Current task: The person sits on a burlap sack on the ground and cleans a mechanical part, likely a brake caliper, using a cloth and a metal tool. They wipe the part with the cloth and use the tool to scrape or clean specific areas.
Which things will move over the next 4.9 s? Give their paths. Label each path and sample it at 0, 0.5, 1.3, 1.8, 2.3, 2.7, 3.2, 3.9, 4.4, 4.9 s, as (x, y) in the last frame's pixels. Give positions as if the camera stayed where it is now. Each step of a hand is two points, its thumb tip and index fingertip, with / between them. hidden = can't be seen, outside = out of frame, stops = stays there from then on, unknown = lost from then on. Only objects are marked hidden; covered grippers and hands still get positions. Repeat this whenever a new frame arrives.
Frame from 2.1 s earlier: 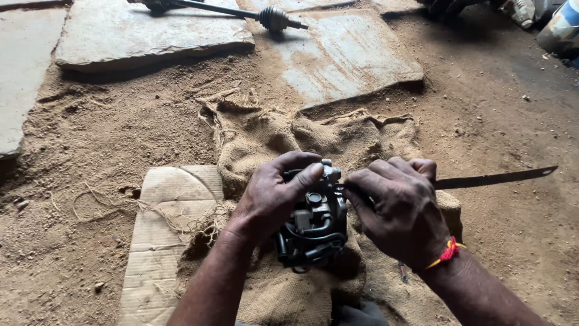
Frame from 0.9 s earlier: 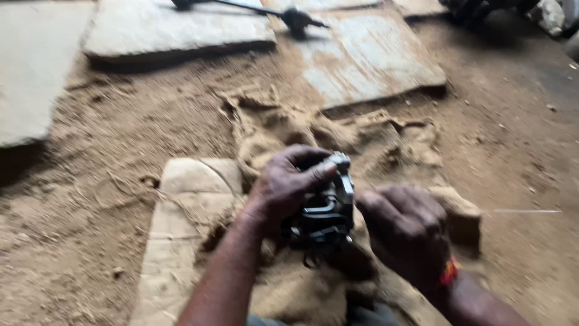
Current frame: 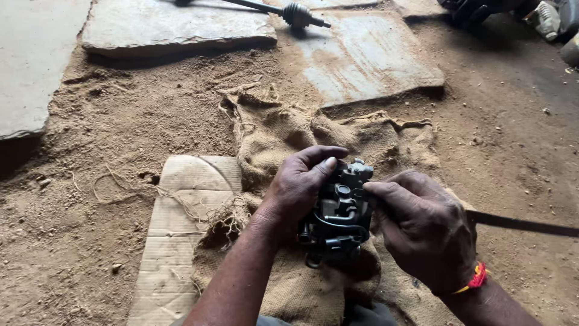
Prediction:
metal mechanical part with round black cover: (337, 211) (336, 215) (338, 214) (335, 214) (339, 215) (337, 219) (333, 225) (327, 222) (312, 212) (305, 203)
hacksaw blade: (489, 219) (483, 214) (476, 207) (470, 209) (498, 203) (487, 197) (491, 205) (475, 220) (436, 280) (414, 264)
left hand: (334, 160)/(346, 155) (331, 156)/(341, 147) (328, 159)/(339, 151) (327, 159)/(336, 152) (326, 161)/(337, 155) (329, 162)/(340, 157) (328, 165)/(337, 157) (322, 161)/(330, 154) (317, 158)/(320, 152) (321, 179)/(316, 161)
right hand: (376, 203)/(368, 187) (368, 207)/(364, 193) (367, 203)/(363, 198) (365, 211)/(359, 199) (390, 182)/(386, 173) (379, 195)/(380, 191) (377, 216)/(380, 207) (382, 208)/(372, 198) (348, 271)/(346, 237) (342, 250)/(343, 242)

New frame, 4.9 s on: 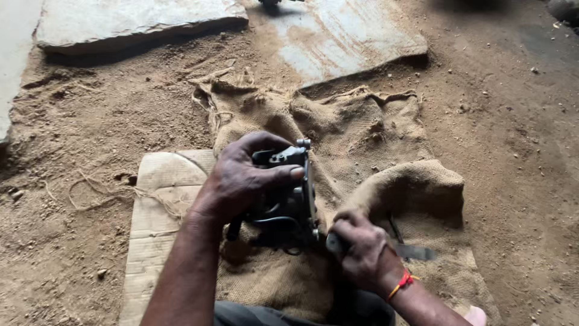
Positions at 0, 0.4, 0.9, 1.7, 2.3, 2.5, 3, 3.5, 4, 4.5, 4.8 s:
metal mechanical part with round black cover: (282, 201) (274, 203) (274, 207) (221, 180) (336, 211) (328, 221) (324, 210) (322, 211) (329, 208) (332, 209) (336, 209)
hacksaw blade: (405, 252) hidden hidden hidden hidden (492, 283) (486, 280) (480, 277) (459, 257) (495, 273) (435, 262)
left hand: (296, 173)/(291, 153) (283, 167)/(280, 151) (282, 178)/(282, 160) (149, 161)/(153, 133) (294, 167)/(302, 168) (295, 177)/(302, 181) (300, 174)/(304, 173) (299, 178)/(306, 177) (297, 181)/(307, 178) (303, 182)/(311, 184) (307, 183)/(313, 186)
right hand: (330, 243)/(331, 235) (354, 210)/(359, 202) (315, 244)/(317, 233) (303, 194)/(310, 209) (381, 237)/(399, 246) (374, 233)/(388, 236) (370, 224)/(386, 237) (368, 224)/(380, 231) (377, 224)/(386, 235) (396, 235)/(411, 200) (364, 310)/(363, 286)

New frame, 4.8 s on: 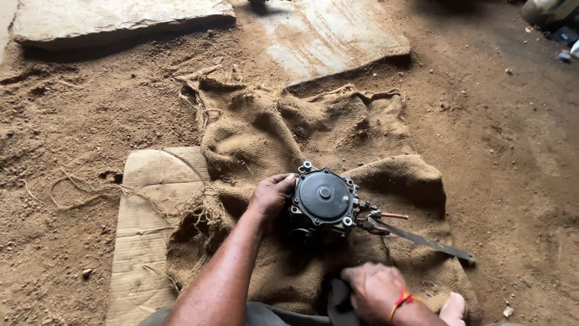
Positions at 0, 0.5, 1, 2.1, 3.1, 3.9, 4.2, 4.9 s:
metal mechanical part with round black cover: (323, 201) (312, 212) (307, 210) (319, 233) (307, 224) (319, 208) (331, 216) (331, 216)
dark cloth rag: (342, 294) (323, 186) (316, 188) (302, 186) (306, 186) (337, 215) (303, 175) (312, 181)
left hand: (295, 176)/(301, 179) (299, 177)/(305, 179) (301, 174)/(306, 176) (299, 182)/(304, 185) (299, 182)/(303, 182) (290, 169)/(297, 177) (305, 158)/(304, 152) (301, 153)/(309, 162)
right hand: (351, 294)/(349, 272) (330, 200)/(322, 172) (326, 214)/(311, 188) (299, 169)/(296, 165) (315, 185)/(310, 171) (353, 205)/(338, 186) (330, 169)/(320, 152) (379, 216)/(377, 194)

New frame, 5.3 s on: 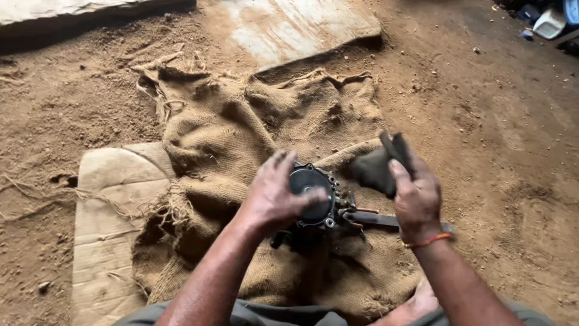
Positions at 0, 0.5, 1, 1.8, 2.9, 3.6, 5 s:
metal mechanical part with round black cover: (312, 199) (308, 208) (313, 190) (296, 219) (297, 217) (296, 223) (304, 194)
dark cloth rag: (380, 168) (322, 181) (359, 167) (291, 182) (269, 182) (247, 174) (326, 230)
left hand: (324, 198)/(292, 150) (306, 238)/(299, 167) (292, 223)/(278, 153) (287, 227)/(270, 161) (271, 224)/(264, 188) (264, 212)/(265, 195) (270, 219)/(270, 188)
right hand: (393, 164)/(393, 141) (333, 202)/(325, 176) (373, 175)/(363, 158) (300, 198)/(289, 181) (284, 192)/(271, 157) (254, 173)/(247, 164) (344, 216)/(313, 213)

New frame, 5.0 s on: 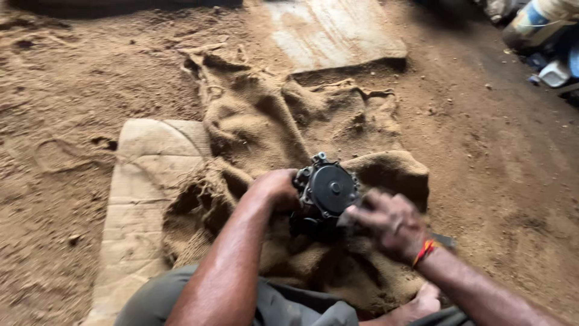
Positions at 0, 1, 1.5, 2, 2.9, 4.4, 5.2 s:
metal mechanical part with round black cover: (326, 195) (334, 193) (326, 193) (354, 168) (347, 196) stops
dark cloth rag: (355, 226) (378, 232) (373, 227) (392, 207) (431, 187) (390, 283) (368, 272)
left hand: (304, 209)/(304, 182) (331, 224)/(300, 154) (331, 196)/(303, 171) (352, 174)/(330, 145) (340, 173)/(313, 163) (340, 167)/(309, 159) (338, 164)/(310, 164)
right hand: (372, 217)/(345, 209) (382, 225)/(372, 210) (375, 221)/(369, 208) (386, 203)/(393, 200) (434, 185)/(434, 175) (391, 262)/(378, 253) (393, 214)/(400, 198)

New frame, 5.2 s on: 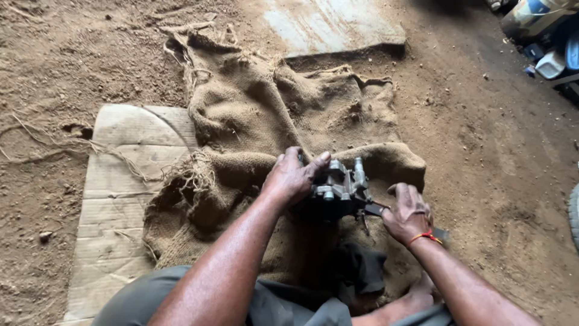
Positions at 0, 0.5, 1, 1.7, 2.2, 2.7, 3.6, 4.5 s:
hacksaw blade: (377, 211) (433, 235) (388, 201) (474, 138) (443, 116) (459, 124) (497, 162) (485, 156)
left hand: (327, 155)/(297, 154) (304, 158)/(296, 162) (300, 148)/(294, 156) (309, 150)/(305, 163) (310, 148)/(303, 159) (313, 147)/(306, 156) stops
right hand: (381, 206)/(389, 190) (371, 215)/(374, 198) (398, 210)/(399, 204) (373, 173)/(364, 163) (353, 179)/(352, 176) (356, 180)/(353, 178) (373, 183)/(365, 169) (368, 180)/(368, 180)

